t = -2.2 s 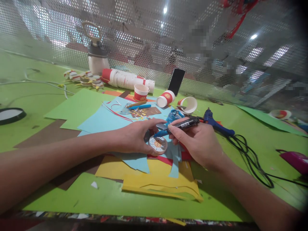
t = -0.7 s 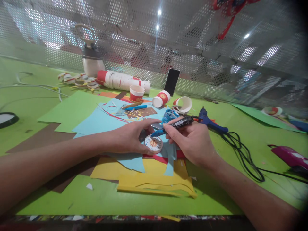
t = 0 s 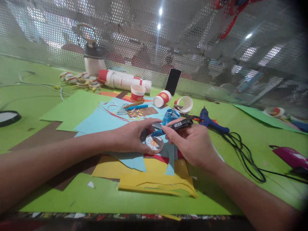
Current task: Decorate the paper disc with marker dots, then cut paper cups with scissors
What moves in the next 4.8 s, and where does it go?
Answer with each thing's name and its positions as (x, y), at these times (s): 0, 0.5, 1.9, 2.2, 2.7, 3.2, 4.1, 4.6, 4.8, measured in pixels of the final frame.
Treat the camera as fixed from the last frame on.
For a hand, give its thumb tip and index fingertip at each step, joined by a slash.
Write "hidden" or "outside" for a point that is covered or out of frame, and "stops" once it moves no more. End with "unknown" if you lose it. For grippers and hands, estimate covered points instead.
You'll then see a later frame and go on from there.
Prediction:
black marker with blue tip: (172, 128) (172, 128) (173, 128) (172, 128) (172, 133) (181, 127) (173, 130) (172, 134) (173, 131)
right hand: (163, 129)/(164, 133) (163, 129)/(165, 134) (165, 127)/(167, 131) (164, 128)/(166, 132) (160, 133)/(168, 138) (171, 123)/(175, 131) (165, 128)/(169, 133) (162, 133)/(168, 138) (163, 131)/(170, 138)

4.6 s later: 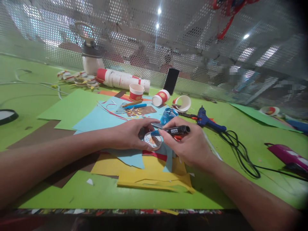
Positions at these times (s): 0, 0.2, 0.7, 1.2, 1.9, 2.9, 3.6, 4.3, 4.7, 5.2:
black marker with blue tip: (170, 132) (171, 129) (180, 125) (176, 126) (172, 127) (177, 126) (173, 129) (170, 130) stops
right hand: (161, 131)/(166, 136) (161, 129)/(168, 136) (169, 122)/(174, 129) (167, 122)/(170, 129) (162, 125)/(166, 129) (167, 121)/(173, 129) (162, 125)/(166, 131) (160, 127)/(163, 131) stops

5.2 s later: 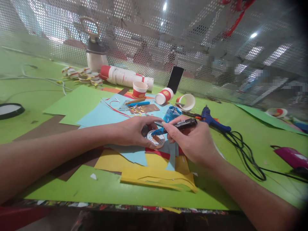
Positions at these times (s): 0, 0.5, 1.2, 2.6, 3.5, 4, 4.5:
black marker with blue tip: (174, 128) (181, 124) (174, 128) (172, 133) (183, 123) (177, 126) (175, 127)
right hand: (163, 126)/(168, 131) (169, 120)/(173, 126) (164, 125)/(167, 129) (160, 134)/(162, 135) (170, 121)/(172, 126) (167, 124)/(169, 129) (165, 126)/(167, 129)

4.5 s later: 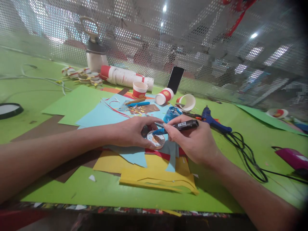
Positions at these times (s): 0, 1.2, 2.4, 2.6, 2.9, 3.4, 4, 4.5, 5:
black marker with blue tip: (176, 128) (180, 124) (177, 125) (177, 125) (176, 125) (176, 126) (182, 125) (183, 122) (206, 102)
right hand: (166, 126)/(168, 130) (170, 118)/(174, 127) (166, 121)/(171, 129) (166, 120)/(174, 132) (164, 121)/(174, 133) (165, 123)/(170, 131) (172, 121)/(171, 125) (172, 118)/(175, 125) (204, 97)/(204, 100)

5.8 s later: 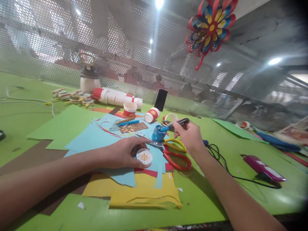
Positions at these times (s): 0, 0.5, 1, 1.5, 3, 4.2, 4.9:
black marker with blue tip: (174, 126) (167, 127) (176, 123) (167, 135) (159, 143) (162, 141) (160, 143)
right hand: (173, 121)/(174, 124) (163, 126)/(162, 128) (179, 116)/(179, 124) (167, 127)/(169, 134) (154, 141)/(157, 144) (157, 136)/(162, 144) (154, 140)/(159, 144)

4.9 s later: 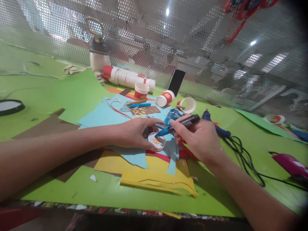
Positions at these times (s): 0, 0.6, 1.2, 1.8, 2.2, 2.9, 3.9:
black marker with blue tip: (177, 126) (176, 128) (187, 122) (186, 122) (210, 115) (212, 103) (185, 113)
left hand: (159, 151)/(165, 125) (159, 150)/(165, 126) (159, 150)/(164, 124) (159, 150)/(164, 124) (158, 148)/(163, 114) (158, 146)/(162, 114) (158, 149)/(165, 117)
right hand: (170, 123)/(175, 128) (167, 124)/(174, 133) (180, 116)/(182, 128) (180, 116)/(181, 123) (205, 105)/(205, 114) (210, 96)/(210, 101) (176, 117)/(182, 108)

